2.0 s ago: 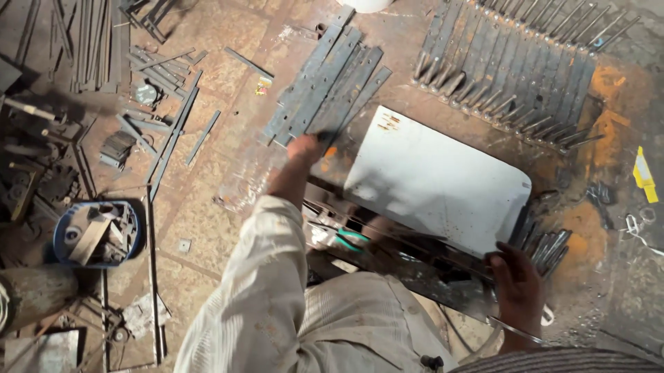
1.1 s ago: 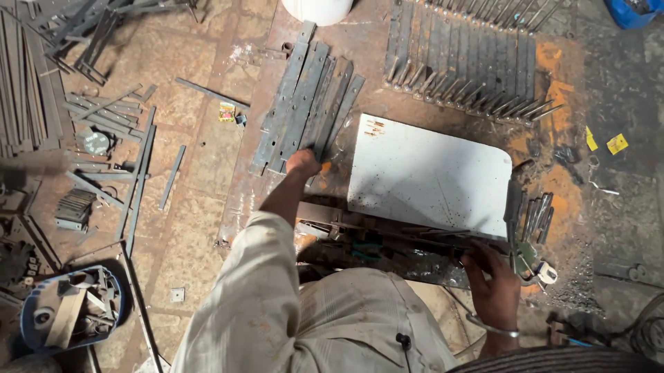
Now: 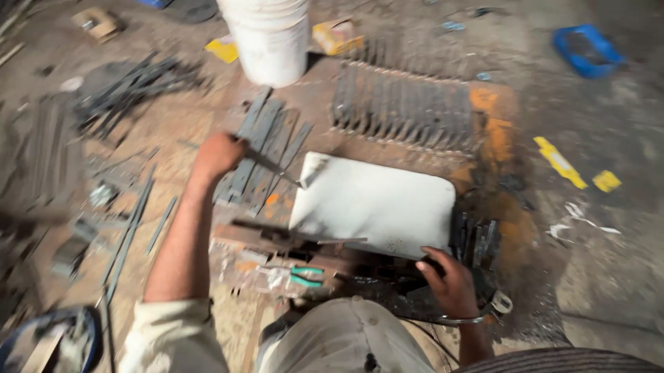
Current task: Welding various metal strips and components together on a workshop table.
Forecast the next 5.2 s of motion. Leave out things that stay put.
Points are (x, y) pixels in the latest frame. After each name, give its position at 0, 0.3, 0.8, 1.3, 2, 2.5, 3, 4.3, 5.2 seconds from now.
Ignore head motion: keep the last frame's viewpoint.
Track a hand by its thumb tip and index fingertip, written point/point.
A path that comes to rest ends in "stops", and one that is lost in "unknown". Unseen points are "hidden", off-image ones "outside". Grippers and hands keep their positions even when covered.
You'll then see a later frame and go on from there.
flat steel strip with holes: (268, 163) (277, 169) (305, 163) (324, 157) (339, 161) (379, 146) (413, 179) (420, 199) (371, 197)
left hand: (246, 141)/(241, 154) (262, 143)/(251, 150) (308, 131)/(295, 133) (323, 127)/(320, 115) (349, 127)/(341, 112) (332, 95)/(365, 110) (428, 175)/(441, 189) (356, 132)/(372, 137) (282, 172)/(284, 176)
right hand: (418, 265)/(423, 249) (422, 260)/(426, 243) (425, 251)/(425, 234) (447, 255)/(447, 243) (451, 261)/(451, 247) (446, 236)/(455, 219) (465, 246)/(469, 245) (492, 250)/(495, 270) (459, 207)/(457, 205)

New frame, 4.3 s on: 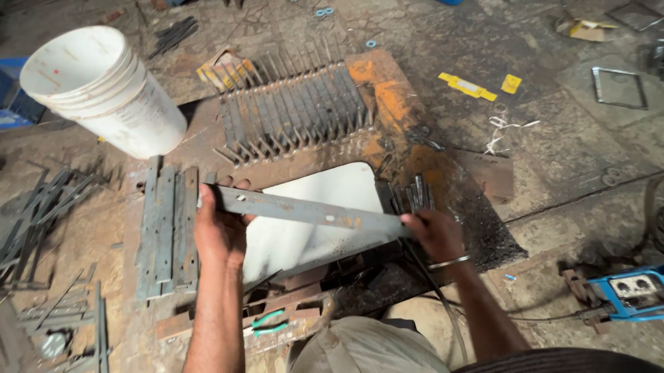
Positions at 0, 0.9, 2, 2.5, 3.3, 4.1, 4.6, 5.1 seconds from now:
flat steel strip with holes: (311, 212) (280, 226) (288, 270) (286, 273) (290, 279) (294, 279) (303, 267) (317, 270)
left hand: (201, 190)/(228, 183) (180, 250)/(186, 251) (221, 289)/(221, 289) (221, 291)/(220, 290) (227, 295)/(221, 295) (236, 290)/(237, 290) (248, 285)/(255, 278) (276, 280)/(280, 278)
right hand: (406, 219)/(421, 234) (366, 192)/(365, 191) (352, 246)/(356, 245) (350, 249)/(354, 248) (356, 258)/(365, 253) (364, 267)/(351, 254) (360, 299)/(365, 286) (291, 318)/(318, 301)

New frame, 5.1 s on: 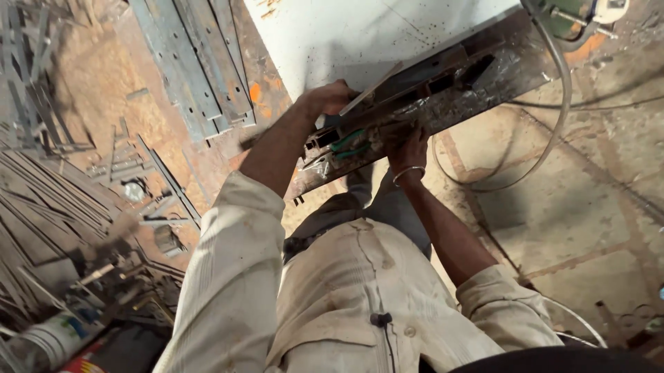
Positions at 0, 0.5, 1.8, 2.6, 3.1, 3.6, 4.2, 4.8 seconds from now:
flat steel strip with holes: (410, 80) (403, 84) (396, 76) (405, 72) (392, 83) hidden hidden hidden
T-handle clamp screw: (370, 88) (370, 88) (362, 87) (355, 98) (346, 110) (342, 97) (350, 58) (352, 67)
left hand: (359, 101)/(359, 98) (362, 103)/(359, 102) (360, 104)/(363, 100) (355, 106)/(361, 103) (354, 107)/(359, 104) (351, 106)/(352, 105) (352, 87)/(356, 72) (352, 102)/(344, 99)
right hand: (387, 140)/(418, 117) (384, 138)/(420, 119) (359, 88)/(379, 24) (347, 124)/(345, 80) (344, 117)/(353, 86) (331, 100)/(363, 87) (339, 69)/(340, 61) (342, 48)/(349, 61)

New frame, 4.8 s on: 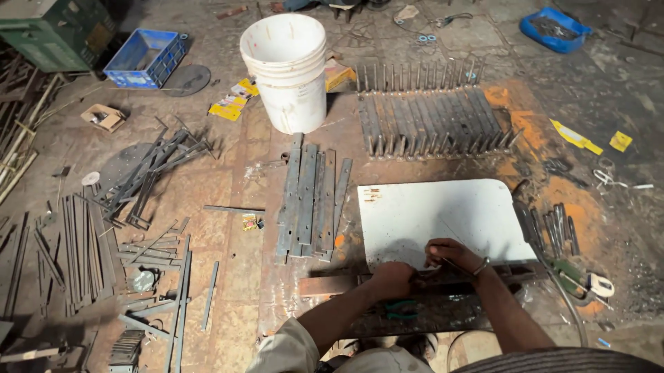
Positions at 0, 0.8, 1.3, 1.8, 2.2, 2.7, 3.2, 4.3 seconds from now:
flat steel strip with holes: hidden hidden hidden hidden (455, 276) (458, 276) (475, 275) (475, 275)
T-handle clamp screw: (433, 262) (445, 259) (446, 263) (459, 262) (474, 265) stops
left hand: (422, 287)/(412, 282) (425, 286)/(412, 283) (426, 288)/(410, 285) (429, 288)/(412, 287) (430, 287)/(416, 282) (432, 285)/(417, 280) (440, 271)/(427, 264) (425, 250)/(411, 251)
right hand: (431, 249)/(431, 258) (444, 241)/(438, 244) (438, 253)/(442, 252) (450, 248)/(454, 247) (482, 294)/(479, 294) (494, 288)/(493, 288) (542, 278)/(541, 280) (550, 249)/(557, 247)

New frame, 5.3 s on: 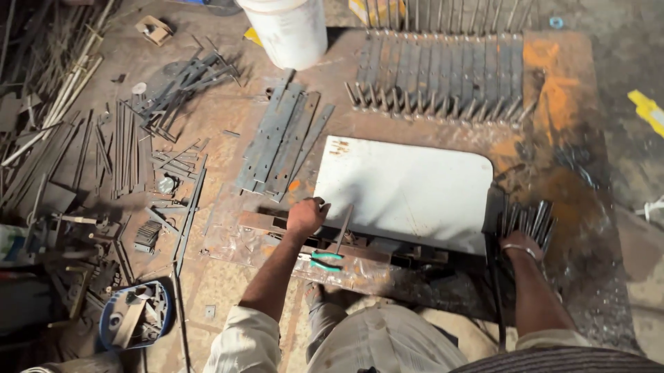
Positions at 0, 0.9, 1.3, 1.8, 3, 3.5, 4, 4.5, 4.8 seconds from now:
short shiny steel rod: hidden hidden (472, 189) (263, 241) hidden hidden (277, 222) stops
short shiny steel rod: hidden hidden (490, 205) (379, 247) (379, 276) (433, 272) (494, 266) (476, 233) (463, 237)
left hand: (329, 205)/(321, 206) (332, 201)/(326, 202) (341, 194)/(349, 189) (277, 247)/(295, 252) unknown
right hand: (500, 239)/(512, 240) (532, 244)/(530, 252) (481, 237)/(470, 239) (387, 257)/(395, 262) (373, 297)/(378, 304) (426, 309)/(432, 313) (483, 265)/(490, 269) (474, 237)/(476, 230) (464, 240)/(468, 233)

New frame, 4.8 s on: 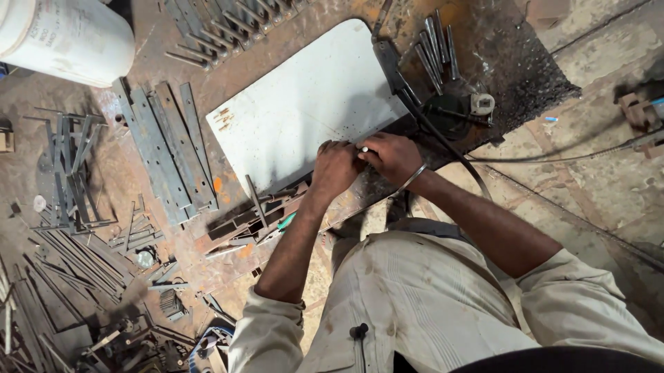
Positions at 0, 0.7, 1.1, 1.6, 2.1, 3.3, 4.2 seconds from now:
small dark metal piece: hidden hidden (401, 148) (425, 156) (383, 152) hidden hidden
left hand: (361, 163)/(355, 151) (370, 150)/(354, 154) (373, 161)/(353, 164) (369, 162)/(355, 163) (362, 161)/(356, 159) (364, 160)/(359, 156) (371, 167)/(360, 158)
right hand: (361, 155)/(361, 145) (394, 169)/(391, 157) (405, 170)/(403, 157) (424, 167)/(424, 149) (392, 160)/(390, 144) (371, 154)/(363, 136) (427, 136)/(441, 115)

